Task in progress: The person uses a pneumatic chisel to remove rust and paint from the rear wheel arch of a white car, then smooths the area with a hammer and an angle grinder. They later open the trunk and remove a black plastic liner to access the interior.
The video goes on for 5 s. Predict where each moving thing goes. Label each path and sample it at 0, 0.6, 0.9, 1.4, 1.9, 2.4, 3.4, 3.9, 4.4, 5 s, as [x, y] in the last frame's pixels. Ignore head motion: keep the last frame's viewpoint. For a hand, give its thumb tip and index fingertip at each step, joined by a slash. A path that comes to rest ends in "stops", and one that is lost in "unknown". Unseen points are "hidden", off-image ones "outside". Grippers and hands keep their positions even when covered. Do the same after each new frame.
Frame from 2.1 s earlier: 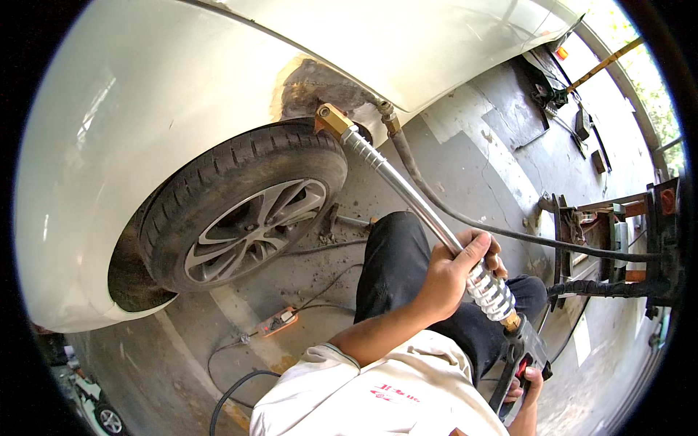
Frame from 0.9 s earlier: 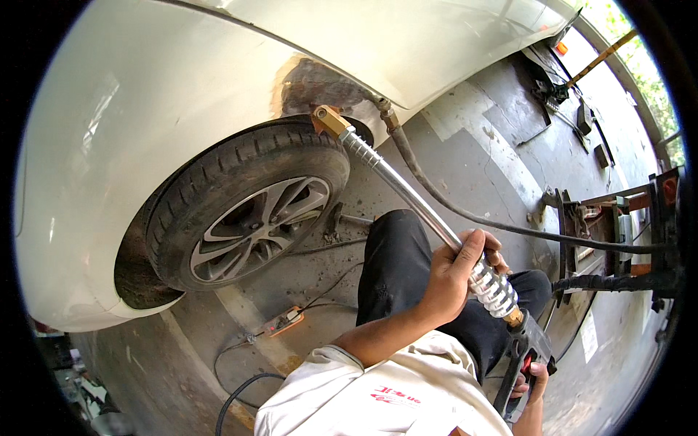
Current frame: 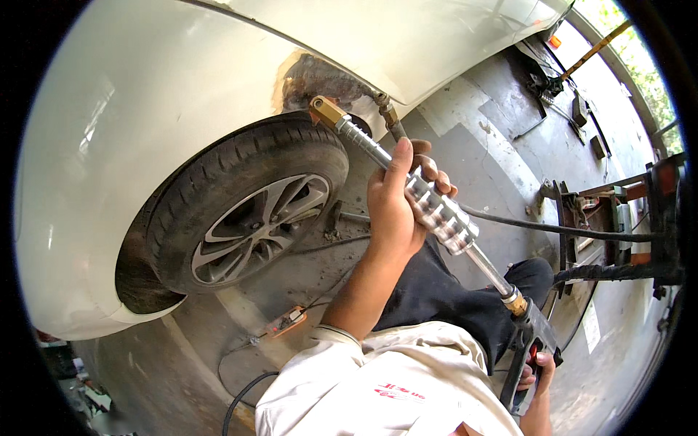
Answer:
slide-hammer dent puller gun: [449, 228] [454, 224] [452, 222] [450, 224] [447, 236] [445, 229] [450, 248] [451, 230] [446, 228] [445, 230]
left hand: [395, 143]/[426, 147] [402, 143]/[434, 162] [396, 138]/[429, 142] [481, 223]/[494, 226] [483, 239]/[458, 213] [458, 216]/[441, 200] [471, 224]/[478, 242] [463, 202]/[483, 224] [455, 199]/[476, 222] [463, 206]/[474, 224]
right hand: [544, 354]/[528, 362] [543, 351]/[524, 356] [545, 350]/[526, 353] [543, 346]/[524, 346] [540, 353]/[523, 356] [533, 349]/[518, 350] [538, 355]/[521, 355] [534, 352]/[518, 355] [532, 352]/[514, 353] [532, 348]/[513, 348]

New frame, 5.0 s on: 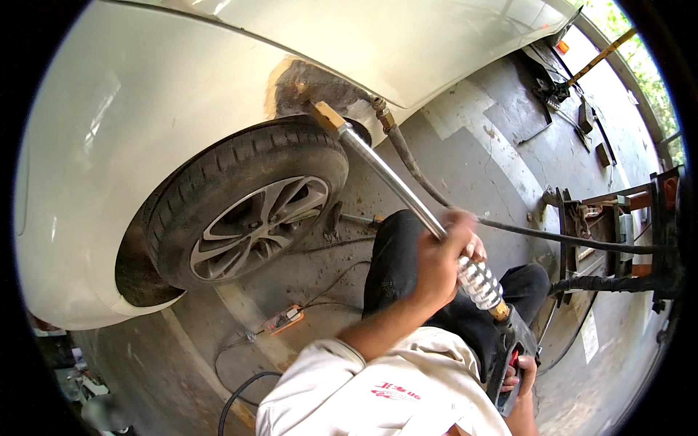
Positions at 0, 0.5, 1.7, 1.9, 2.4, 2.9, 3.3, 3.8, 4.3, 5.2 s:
slide-hammer dent puller gun: [444, 237] [441, 238] [445, 224] [443, 228] [454, 242] [449, 226] [447, 226] [467, 266] [436, 244] [428, 240]
left hand: [460, 214]/[471, 232] [385, 190]/[422, 220] [458, 212]/[459, 231] [397, 147]/[421, 170] [463, 216]/[481, 245] [458, 199]/[478, 230] [442, 182]/[469, 202] [488, 247]/[497, 267] [448, 218]/[472, 245] [427, 206]/[460, 230]
right hand: [525, 359]/[507, 358] [520, 363]/[505, 366] [525, 357]/[506, 359] [521, 359]/[502, 358] [527, 365]/[510, 365] [526, 360]/[510, 362] [527, 363]/[510, 363] [531, 378]/[516, 378] [519, 363]/[505, 366] [519, 368]/[499, 367]

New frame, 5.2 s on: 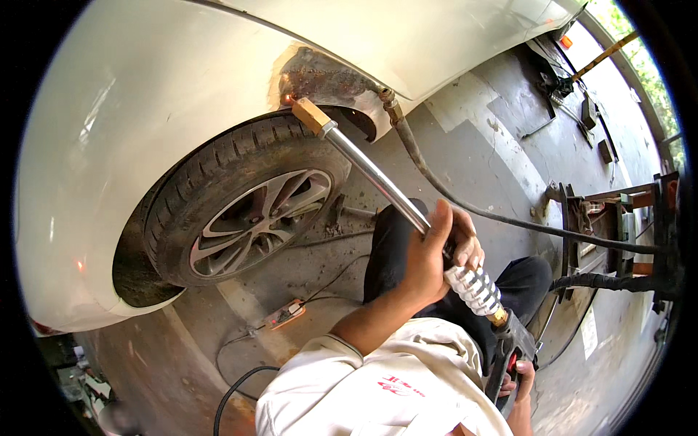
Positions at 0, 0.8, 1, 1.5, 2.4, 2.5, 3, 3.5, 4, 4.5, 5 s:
slide-hammer dent puller gun: [433, 235] [432, 293] [421, 291] [414, 291] [439, 205] [430, 201] [420, 186] stops
metal body hammer: [356, 213] [356, 213] [356, 213] [356, 213] [356, 213] [356, 213] [358, 218] [352, 230] [359, 184] [331, 150] [325, 143]
left hand: [433, 202]/[468, 228] [424, 265]/[431, 268] [410, 298]/[403, 285] [257, 142]/[275, 82] [175, 170]/[128, 141] [179, 173]/[127, 147] [179, 166]/[130, 142] [301, 150]/[333, 113] [321, 114]/[362, 89] [118, 189]/[89, 152] [127, 206]/[77, 154]
right hand: [522, 365]/[503, 364] [495, 350]/[486, 353] [485, 342]/[479, 346] [485, 339]/[475, 344] [506, 218]/[498, 224] [502, 213]/[503, 211] [376, 234]/[377, 223] [353, 238]/[358, 247] [348, 199]/[335, 208] [339, 179]/[307, 190] [334, 171]/[303, 184]

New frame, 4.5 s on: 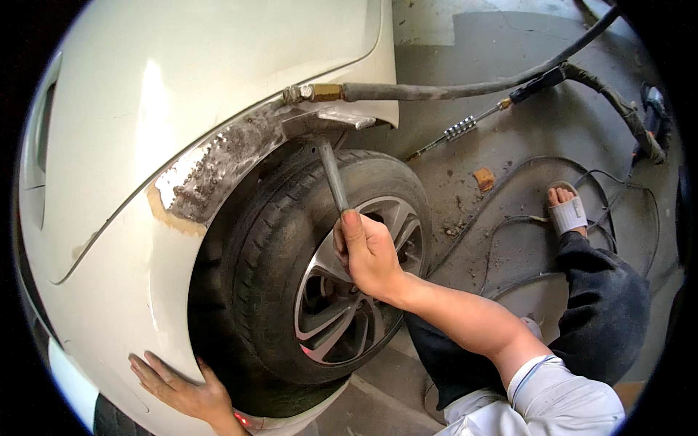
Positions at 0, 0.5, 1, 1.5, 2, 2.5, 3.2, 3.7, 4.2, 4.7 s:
metal body hammer: [336, 185] [329, 181] [341, 184] [317, 183] [330, 169] [332, 166] [323, 168] [335, 169] [304, 187] [298, 197]
left hand: [189, 353]/[143, 347] [201, 361]/[142, 350] [201, 360]/[146, 351] [198, 362]/[147, 356] [194, 361]/[146, 356] [190, 368]/[148, 354] [191, 363]/[148, 356] stops
right hand: [348, 213]/[342, 244] [341, 207]/[333, 242] [346, 212]/[343, 239] [332, 215]/[337, 243] [337, 205]/[341, 235] [347, 197]/[348, 234] [336, 194]/[339, 230] [339, 201]/[343, 231] [313, 220]/[325, 245] [309, 226]/[320, 251]

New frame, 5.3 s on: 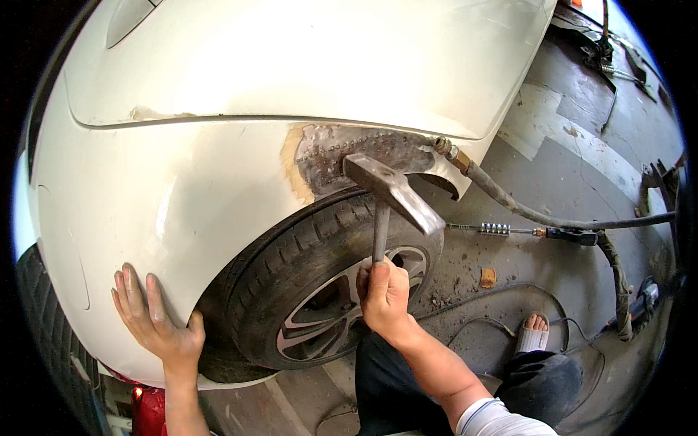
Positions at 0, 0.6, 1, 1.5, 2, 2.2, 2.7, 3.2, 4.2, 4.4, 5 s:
metal body hammer: [381, 231] [290, 301] [420, 237] [432, 261] [439, 283] [466, 272] [452, 234] [383, 202] [498, 318] [494, 286] [331, 125]
right hand: [375, 266]/[364, 280] [328, 295]/[342, 297] [449, 235]/[424, 261] [439, 263]/[431, 293] [439, 304]/[454, 301] [450, 289]/[471, 280] [428, 263]/[453, 257] [392, 225]/[429, 223] [443, 342]/[466, 347] [452, 317]/[471, 320] [388, 243]/[392, 257]

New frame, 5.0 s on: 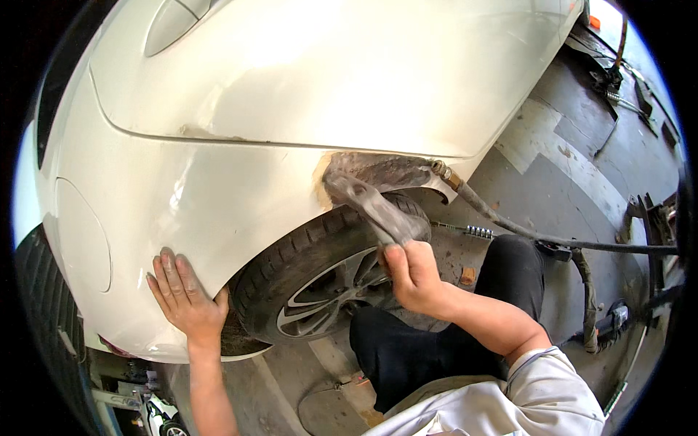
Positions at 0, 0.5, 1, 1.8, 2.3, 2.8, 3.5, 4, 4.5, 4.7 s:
metal body hammer: [386, 229] [408, 231] [437, 290] [447, 281] [469, 273] [469, 273] [469, 273] hidden hidden hidden
angle grinder: [612, 323] [612, 323] [612, 323] [612, 323] [612, 323] [600, 320] [581, 349] [576, 351] [555, 339] [579, 285]
thick ground cable with brass clamp: [529, 233] [529, 233] [529, 233] [529, 233] [529, 233] [529, 233] [534, 244] [562, 249] [569, 259] [569, 259]
left hand: [219, 273]/[183, 250] [209, 271]/[177, 252] [281, 220]/[275, 214] [322, 199]/[296, 149] [317, 216]/[297, 176] [298, 240]/[258, 210] [462, 216]/[464, 219] [519, 217]/[512, 209] [449, 322]/[454, 310] [511, 368]/[520, 316]
right hand: [388, 246]/[389, 256] [405, 243]/[395, 256] [414, 310]/[417, 308] [424, 291]/[419, 297] [375, 329]/[378, 321] [564, 331]/[571, 343] [550, 369]/[553, 369] [562, 363]/[566, 367] [542, 373]/[553, 361] [547, 333]/[558, 309]

